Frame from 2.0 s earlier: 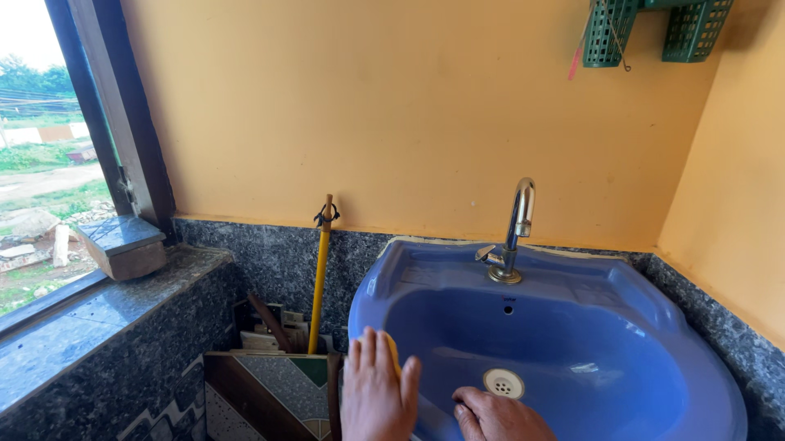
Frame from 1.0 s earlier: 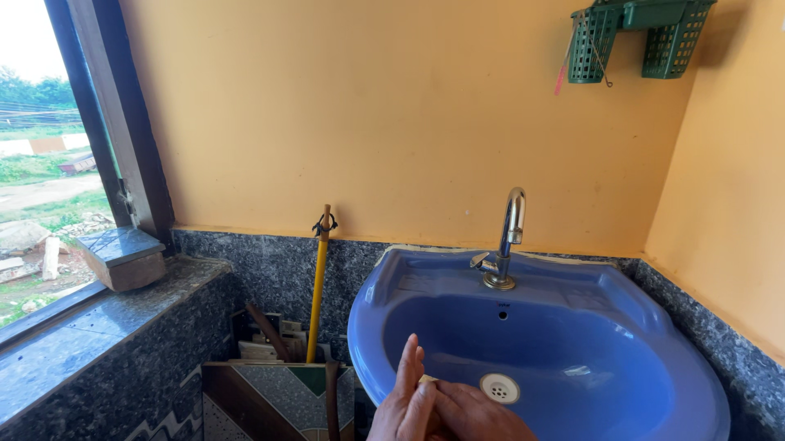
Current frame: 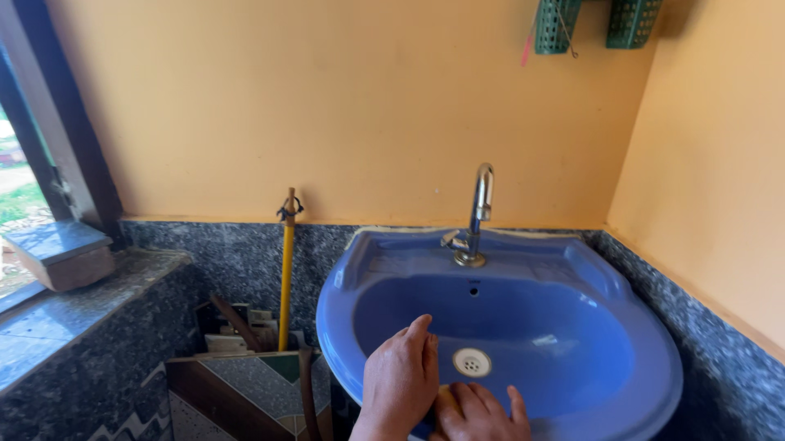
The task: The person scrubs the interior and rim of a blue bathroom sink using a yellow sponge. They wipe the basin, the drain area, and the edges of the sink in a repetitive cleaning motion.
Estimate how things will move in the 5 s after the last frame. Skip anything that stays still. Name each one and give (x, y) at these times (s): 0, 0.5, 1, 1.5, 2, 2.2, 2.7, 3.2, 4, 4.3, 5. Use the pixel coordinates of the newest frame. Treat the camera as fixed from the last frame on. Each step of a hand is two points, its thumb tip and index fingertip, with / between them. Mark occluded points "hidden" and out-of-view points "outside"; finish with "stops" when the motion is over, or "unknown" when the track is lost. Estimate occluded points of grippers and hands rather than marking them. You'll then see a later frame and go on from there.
yellow sponge: (478, 404) (516, 420) (523, 437) (538, 414) (565, 406) (536, 415) (522, 440) outside outside (600, 415) (620, 398)
left hand: (431, 334)/(422, 317) (467, 349)/(459, 328) (486, 361)/(479, 355) (484, 359)/(477, 359) (483, 358)/(478, 354) (483, 357)/(478, 358) (485, 356)/(480, 355) (489, 358)/(481, 352) (538, 376)/(527, 375) (534, 377)/(526, 381) (531, 378)/(525, 367)
right hand: (446, 423)/(444, 384) outside/(524, 384) outside/(522, 401) (540, 417)/(543, 383) (575, 411)/(570, 380) (536, 433)/(541, 394) outside/(533, 406) outside/(535, 414) outside/(570, 417) (603, 435)/(613, 399) (612, 413)/(615, 380)

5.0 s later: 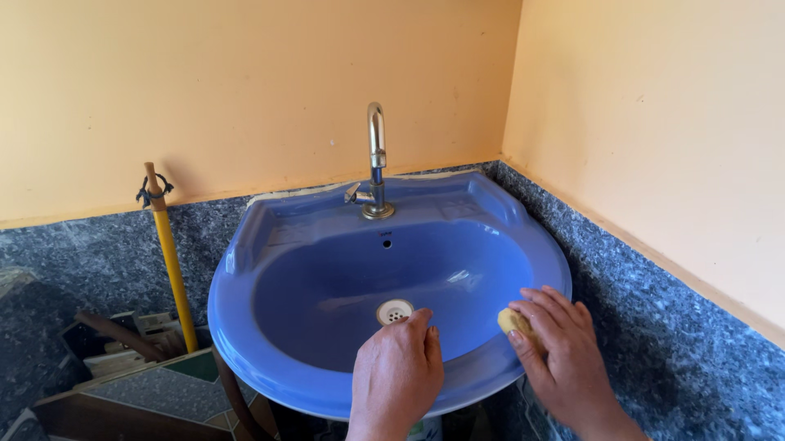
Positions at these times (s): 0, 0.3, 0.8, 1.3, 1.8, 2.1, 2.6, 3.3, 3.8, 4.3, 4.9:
yellow sponge: (514, 323) (488, 359) (529, 314) (491, 348) (472, 402) (506, 336) (468, 398) (525, 310) (500, 350) (472, 391) (520, 312)
left hand: (430, 328)/(425, 318) (432, 327)/(427, 320) (435, 326)/(431, 315) (438, 322)/(433, 307) (435, 327)/(429, 327) (432, 330)/(427, 326) (432, 329)/(429, 323) (431, 332)/(426, 338) (432, 328)/(427, 331) (432, 327)/(427, 328) (430, 327)/(427, 323)
right hand: (508, 340)/(508, 308) (500, 368)/(491, 331) (521, 332)/(520, 300) (494, 359)/(497, 329) (479, 400)/(472, 366) (509, 351)/(510, 316) (475, 392)/(468, 360) (527, 330)/(522, 298) (501, 367)/(500, 324) (477, 396)/(470, 348) (527, 324)/(521, 293)

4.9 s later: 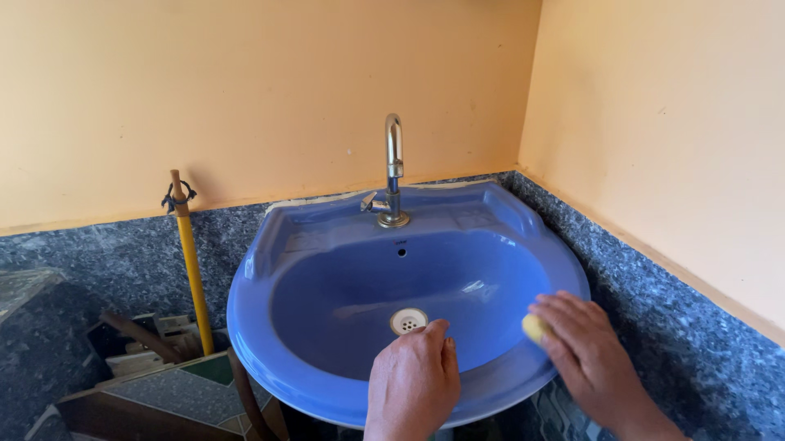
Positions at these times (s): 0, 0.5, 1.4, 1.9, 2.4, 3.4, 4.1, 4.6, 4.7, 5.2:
yellow sponge: (536, 327) (547, 312) (529, 334) (498, 375) (487, 410) (515, 349) (505, 385) (494, 418) (517, 359) (555, 313)
right hand: (543, 339)/(537, 307) (542, 330)/(540, 300) (533, 349)/(530, 315) (501, 390)/(499, 345) (499, 405)/(489, 368) (525, 360)/(517, 322) (516, 398)/(509, 352) (503, 424)/(493, 375) (526, 370)/(514, 333) (558, 329)/(550, 295)

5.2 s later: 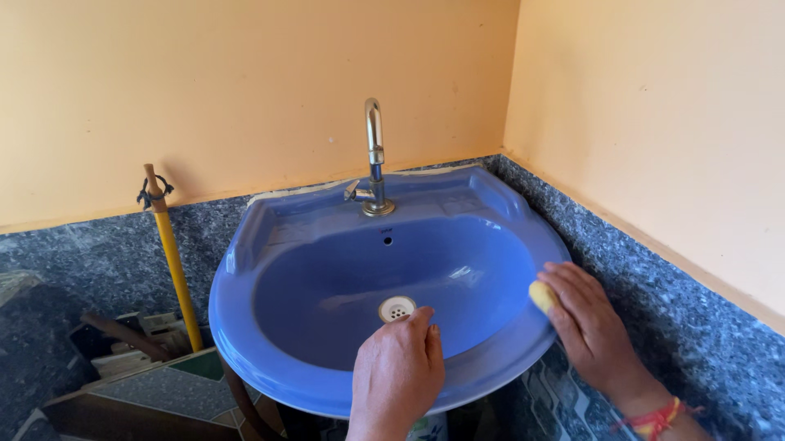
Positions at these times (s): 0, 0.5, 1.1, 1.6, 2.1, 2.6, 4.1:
yellow sponge: (542, 295) (532, 295) (471, 341) (505, 305) (520, 296) (435, 371) (447, 369)
left hand: (431, 329)/(426, 324) (433, 325)/(429, 321) (434, 329)/(428, 336) (433, 328)/(427, 341) (429, 326)/(423, 339) (418, 308)/(419, 301) (452, 389)/(438, 344)
right hand: (545, 311)/(537, 278) (531, 311)/(528, 281) (482, 339)/(476, 337) (497, 303)/(494, 302) (523, 297)/(524, 280) (442, 384)/(450, 338) (480, 373)/(479, 303)

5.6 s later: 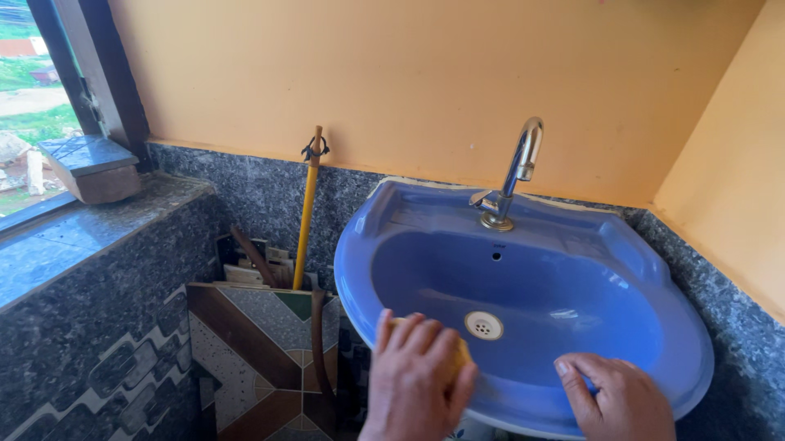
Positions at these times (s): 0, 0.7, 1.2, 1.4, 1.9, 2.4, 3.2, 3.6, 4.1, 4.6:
yellow sponge: (451, 354) (470, 368) (471, 363) (483, 372) (509, 398) (501, 400) (481, 393) (488, 389) (473, 397) (428, 333)
left hand: (473, 369)/(456, 344) (498, 381)/(475, 345) (485, 378)/(470, 340) (497, 387)/(476, 339) (521, 403)/(514, 369) (529, 420)/(511, 372) (498, 412)/(485, 367) (496, 399)/(487, 354) (489, 410)/(476, 361) (445, 350)/(433, 313)
right hand: (559, 364)/(565, 363) (527, 335)/(542, 313) (518, 345)/(553, 285) (520, 346)/(553, 286) (524, 345)/(556, 288) (528, 344)/(555, 296) (527, 346)/(551, 298) (526, 345)/(549, 300) (523, 346)/(546, 307) (522, 343)/(541, 308)

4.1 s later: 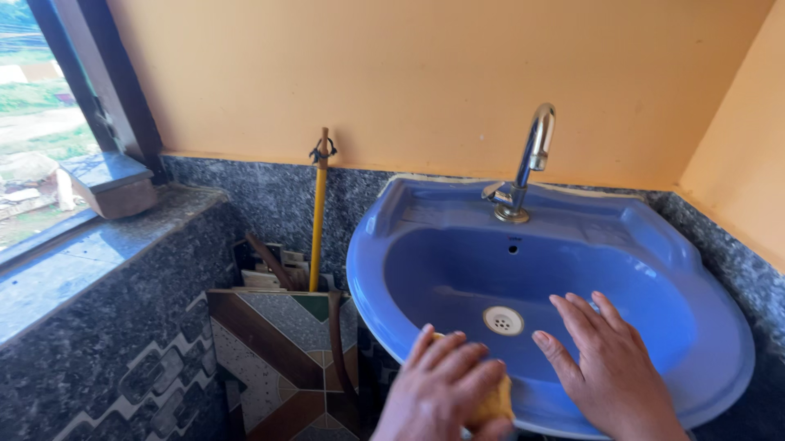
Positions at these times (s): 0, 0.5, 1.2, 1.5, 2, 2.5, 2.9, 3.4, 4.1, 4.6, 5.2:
yellow sponge: (488, 394) (439, 330) (486, 379) (411, 313) (419, 334) (486, 368) (448, 345) (482, 377) (417, 318) (461, 357) (430, 317)
left hand: (505, 407)/(490, 357) (457, 346)/(443, 309) (489, 384)/(473, 340) (430, 319)/(415, 290) (456, 363)/(448, 323) (500, 391)/(492, 364) (464, 362)/(453, 329) (508, 391)/(483, 343) (446, 333)/(417, 297) (492, 377)/(456, 325) (454, 339)/(433, 299)
right hand: (539, 339)/(562, 298) (538, 336)/(557, 299) (534, 335)/(551, 301) (535, 334)/(551, 307) (537, 337)/(551, 310) (536, 335)/(554, 313) (538, 338)/(554, 313) (539, 337)/(557, 318) (542, 340)/(556, 317) (541, 340)/(554, 317) (539, 325)/(562, 296)

